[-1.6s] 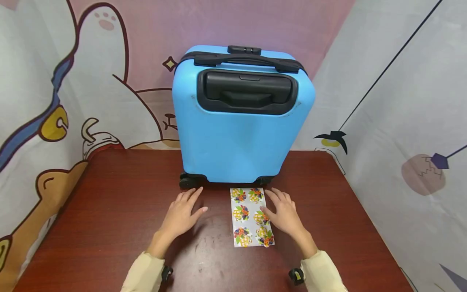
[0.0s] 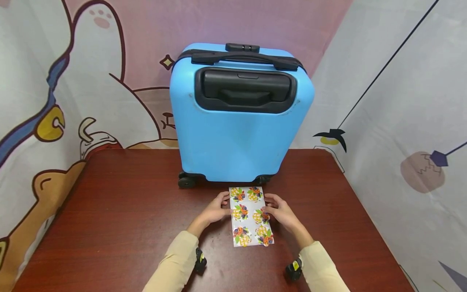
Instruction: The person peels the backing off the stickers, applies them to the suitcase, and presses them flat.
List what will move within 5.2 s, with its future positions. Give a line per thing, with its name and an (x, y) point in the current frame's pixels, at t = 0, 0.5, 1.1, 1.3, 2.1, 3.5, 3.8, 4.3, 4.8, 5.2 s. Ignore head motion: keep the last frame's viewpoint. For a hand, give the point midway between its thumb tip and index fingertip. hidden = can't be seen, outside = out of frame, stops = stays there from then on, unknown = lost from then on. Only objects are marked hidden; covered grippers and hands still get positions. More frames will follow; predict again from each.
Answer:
white sticker sheet: (251, 216) (251, 217) (251, 219) (250, 219) (248, 221) (245, 211) (244, 208) stops
left hand: (236, 202) (236, 201) (236, 198) (235, 198) (233, 199) (233, 188) stops
right hand: (269, 202) (269, 202) (270, 202) (269, 202) (267, 202) (270, 187) (269, 185) (269, 186) (271, 184) (267, 179)

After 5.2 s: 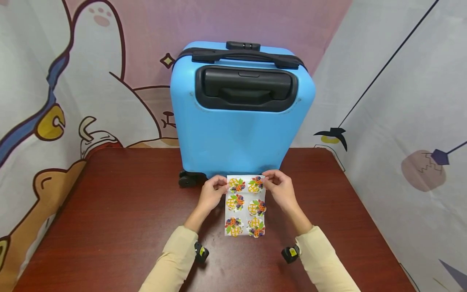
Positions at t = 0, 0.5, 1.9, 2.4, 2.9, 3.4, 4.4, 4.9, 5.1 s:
white sticker sheet: (245, 205) (245, 205) (244, 204) (244, 205) (243, 213) stops
colorful fruit sticker: (237, 185) (237, 185) (237, 188) (239, 190) (241, 191) (241, 190) (229, 182) (216, 167) (213, 160)
left hand: (233, 185) (234, 186) (235, 183) (234, 183) (230, 189) (236, 188) (228, 178) (216, 163) (211, 155)
right hand: (268, 178) (252, 184) (251, 189) (252, 192) (255, 192) (255, 191) (243, 181) (232, 167) (228, 158)

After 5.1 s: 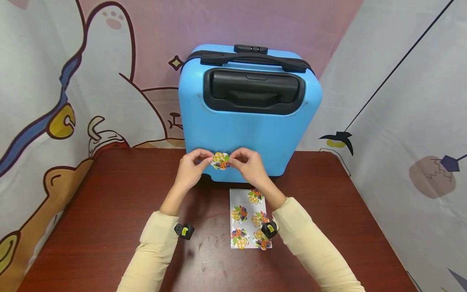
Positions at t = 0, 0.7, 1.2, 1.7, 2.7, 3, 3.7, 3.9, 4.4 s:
colorful fruit sticker: (221, 161) (210, 138) (209, 128) (208, 124) stops
left hand: (217, 156) (206, 134) (204, 123) stops
right hand: (234, 160) (225, 139) (223, 128) (223, 124) (225, 121) (224, 124) (212, 120) (213, 125) (214, 134)

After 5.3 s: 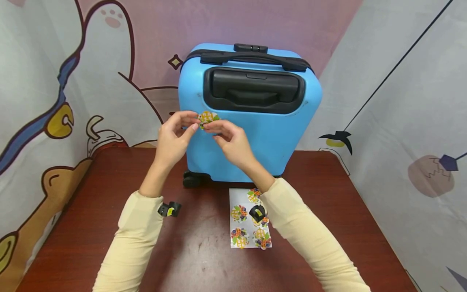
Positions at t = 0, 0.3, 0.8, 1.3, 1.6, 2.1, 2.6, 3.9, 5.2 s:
left hand: (202, 119) (202, 119) (203, 124) (209, 139) (214, 152) (223, 173) (229, 193) (236, 198) (238, 198)
right hand: (215, 130) (216, 137) (219, 141) (227, 152) (235, 163) (247, 184) (263, 195) (269, 199) (269, 197)

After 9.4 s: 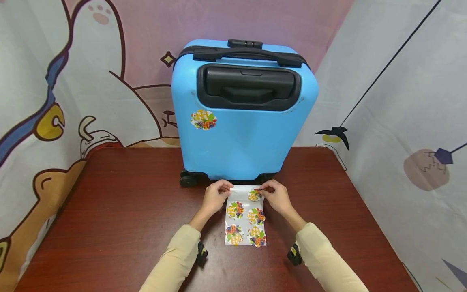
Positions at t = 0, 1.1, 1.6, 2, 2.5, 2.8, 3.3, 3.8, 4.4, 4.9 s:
colorful fruit sticker: (255, 195) (256, 193) (253, 191) (246, 192) (241, 190) (238, 183) (236, 172) (234, 161) (233, 145) (232, 135)
left hand: (236, 190) (233, 190) (233, 190) (239, 190) (237, 190) (236, 183) (233, 170) (230, 159) (228, 145) (226, 134)
right hand: (265, 191) (268, 193) (264, 190) (257, 190) (251, 188) (251, 182) (248, 169) (247, 159) (247, 143) (247, 133)

